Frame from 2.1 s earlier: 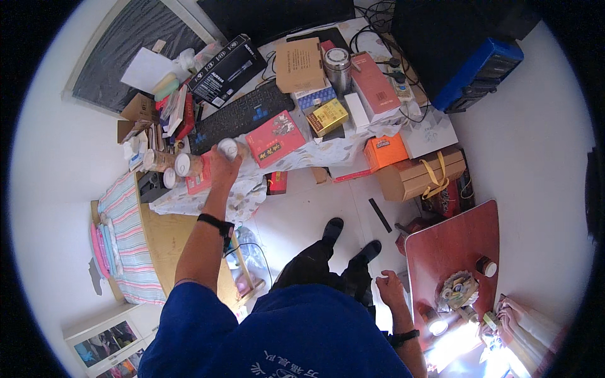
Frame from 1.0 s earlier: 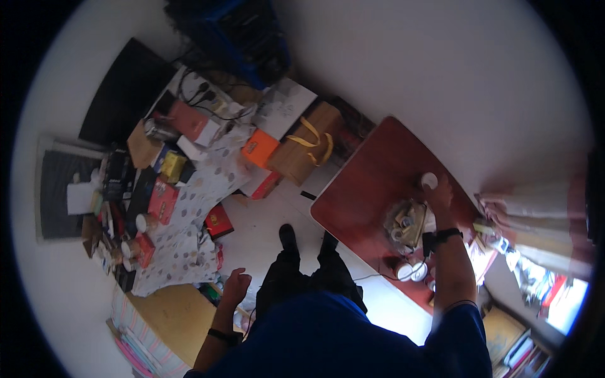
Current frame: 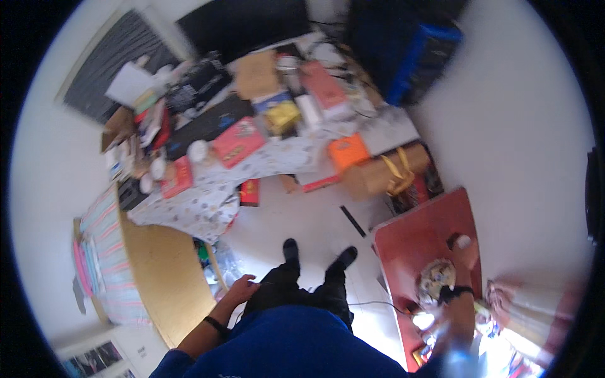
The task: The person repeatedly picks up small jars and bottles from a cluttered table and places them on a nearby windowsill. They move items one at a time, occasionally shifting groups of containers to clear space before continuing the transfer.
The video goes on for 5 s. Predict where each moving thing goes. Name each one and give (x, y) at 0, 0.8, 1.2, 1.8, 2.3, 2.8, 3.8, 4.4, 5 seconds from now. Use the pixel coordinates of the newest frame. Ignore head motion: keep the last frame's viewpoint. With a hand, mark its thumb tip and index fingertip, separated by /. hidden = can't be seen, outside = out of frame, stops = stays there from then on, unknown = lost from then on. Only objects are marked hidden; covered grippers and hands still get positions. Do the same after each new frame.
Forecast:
clear jar with silver pull-tab lid: (199, 152) (199, 152) (207, 151) (132, 152) (150, 154) (155, 155) (147, 166) hidden hidden
dark jar with white lid: (460, 243) (299, 199) (242, 183) (191, 157) (198, 150) stops
left hand: (259, 285)/(253, 279) (226, 248)/(221, 239) (217, 156)/(200, 138) (141, 156)/(124, 144) (156, 163)/(148, 146) (157, 161)/(157, 151) (229, 259)/(232, 241) (307, 309)/(315, 295) (383, 263)/(380, 258)
right hand: (458, 243)/(472, 237) (309, 210)/(313, 187) (253, 192)/(253, 165) (199, 164)/(197, 139) (204, 158)/(201, 138) (201, 158)/(200, 136) (287, 293)/(299, 284) (319, 348)/(329, 344) (367, 347)/(374, 345)

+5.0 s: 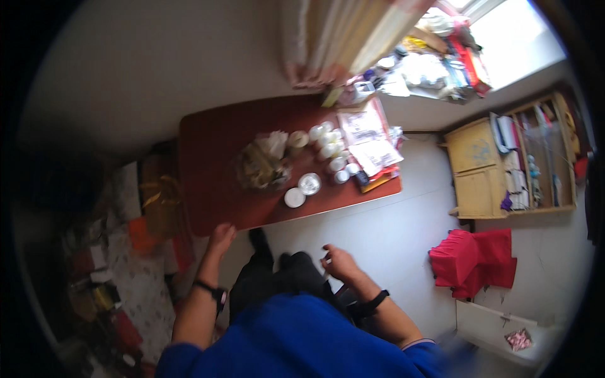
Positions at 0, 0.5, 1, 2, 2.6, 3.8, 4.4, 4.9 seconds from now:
glass tray holding a beige container and clutter: (264, 162) (264, 162) (262, 165) (249, 164) (219, 189) (432, 205) (473, 185) (490, 161)
left hand: (233, 226)/(232, 225) (255, 190)/(255, 196) (258, 188)/(258, 190) (247, 187)/(247, 186) (213, 222)/(212, 218) (374, 217)/(371, 214) (433, 189)/(429, 188) (461, 167)/(456, 167)
right hand: (322, 261)/(325, 249) (344, 263)/(345, 253) (347, 240)/(346, 234) (338, 245)/(337, 238) (345, 238)/(342, 230) (415, 231)/(409, 225) (450, 211)/(447, 210) (474, 191)/(471, 190)

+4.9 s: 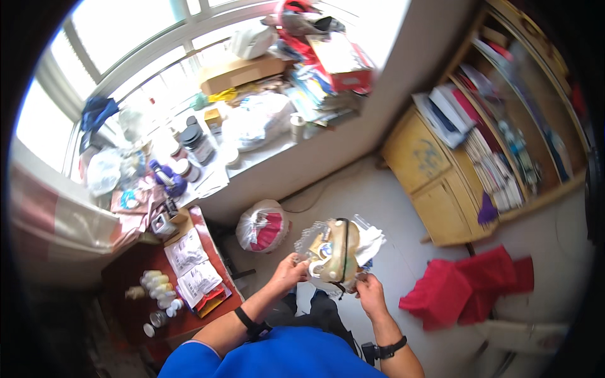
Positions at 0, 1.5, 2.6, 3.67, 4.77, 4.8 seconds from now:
glass tray holding a beige container and clutter: (334, 253) (226, 188) (149, 140) (138, 171) (167, 129) (168, 129)
small beige bottle: hidden (178, 137) (178, 137) (176, 136) (198, 113) (198, 113)
left hand: (309, 261)/(308, 259) (223, 215)/(223, 215) (147, 159)/(147, 160) (134, 191)/(135, 193) (159, 143)/(160, 144) (160, 142)/(161, 143)
right hand: (357, 282)/(356, 278) (250, 175)/(252, 182) (283, 173)/(283, 176) (178, 132)/(177, 127) (200, 108)/(202, 107) (199, 108)/(202, 107)

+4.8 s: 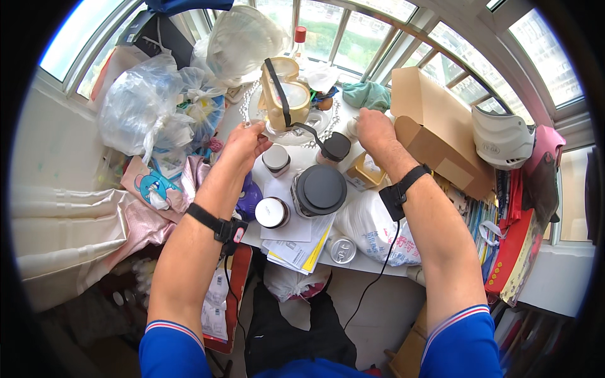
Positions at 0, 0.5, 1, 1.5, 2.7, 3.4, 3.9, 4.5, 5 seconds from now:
glass tray holding a beige container and clutter: (290, 105) (296, 105) (293, 118) (295, 120) (293, 113) (293, 113) (293, 113) hidden hidden
small beige bottle: (353, 128) (354, 128) (354, 127) (354, 126) (369, 153) hidden hidden hidden hidden
left hand: (263, 122)/(263, 121) (270, 118)/(270, 119) (270, 128)/(270, 128) (271, 130)/(271, 135) (317, 343)/(315, 332) outside/(264, 376) outside outside outside/(175, 375)
right hand: (361, 122)/(365, 122) (362, 123)/(365, 124) (364, 123)/(366, 122) (363, 123)/(366, 122) (403, 272)/(405, 256) (339, 376)/(341, 364) (319, 372)/(319, 360) outside/(236, 373) (176, 340)/(174, 329)

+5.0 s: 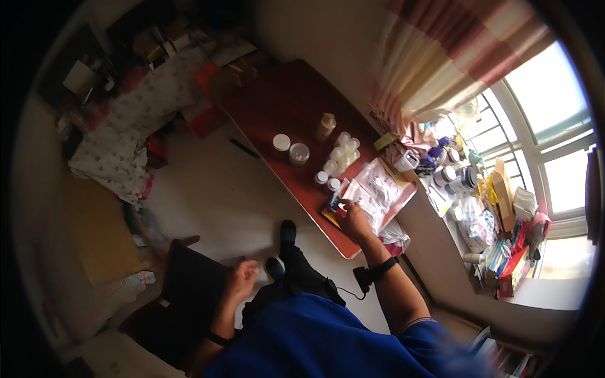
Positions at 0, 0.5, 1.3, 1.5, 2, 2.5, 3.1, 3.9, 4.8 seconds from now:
cream pump bottle: (325, 127) (325, 127) (345, 130) (339, 112) (249, 125) (215, 179) (226, 193) (224, 182) (223, 186)
left hand: (258, 271)/(254, 263) (248, 224)/(245, 222) (211, 175)/(210, 174) (219, 161)/(220, 156) (255, 150)/(257, 112) (224, 186)/(215, 169) (236, 200)/(227, 181) (232, 189)/(224, 173) (232, 191)/(223, 176)
right hand: (336, 215)/(343, 203) (333, 131)/(341, 113) (362, 128)/(366, 131) (362, 113)/(367, 111) (259, 120)/(265, 118) (313, 172)/(320, 160) (337, 157)/(350, 152) (339, 159)/(354, 162) (337, 165)/(351, 169)

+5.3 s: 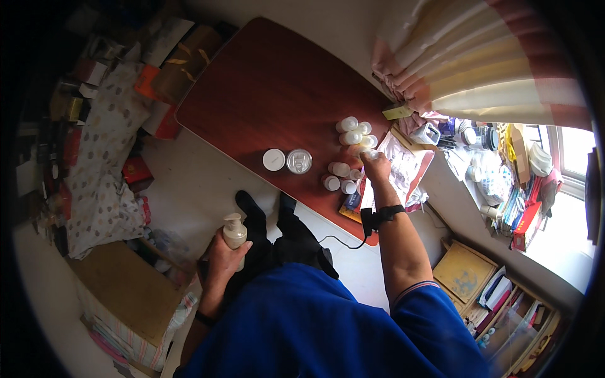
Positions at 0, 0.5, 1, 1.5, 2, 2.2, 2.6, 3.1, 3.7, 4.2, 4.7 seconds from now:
cream pump bottle: (234, 233) (210, 232) (144, 237) (132, 256) (64, 230) (37, 208) (39, 153) (52, 139) (56, 140) (48, 142) (48, 142)
white bottle with pink label: (371, 156) (390, 163) (222, 196) (82, 233) (69, 184) (61, 174) (57, 161) (50, 155) (47, 153) (30, 172) (22, 186)
left hand: (247, 243)/(231, 228) (226, 242)/(207, 227) (153, 243)/(145, 234) (136, 254)/(135, 252) (68, 224)/(67, 225) (42, 201)/(41, 204) (40, 146)/(40, 151) (56, 133)/(52, 140) (59, 137)/(54, 144) (56, 196)/(57, 194) (69, 218)/(69, 213)
right hand: (362, 153)/(375, 156) (390, 157)/(402, 157) (293, 210)/(298, 197) (151, 190)/(155, 184) (130, 156)/(139, 153) (121, 148)/(130, 146) (116, 151)/(125, 147) (100, 155)/(109, 152) (97, 152)/(107, 148) (77, 154)/(83, 146) (44, 159)/(47, 149)

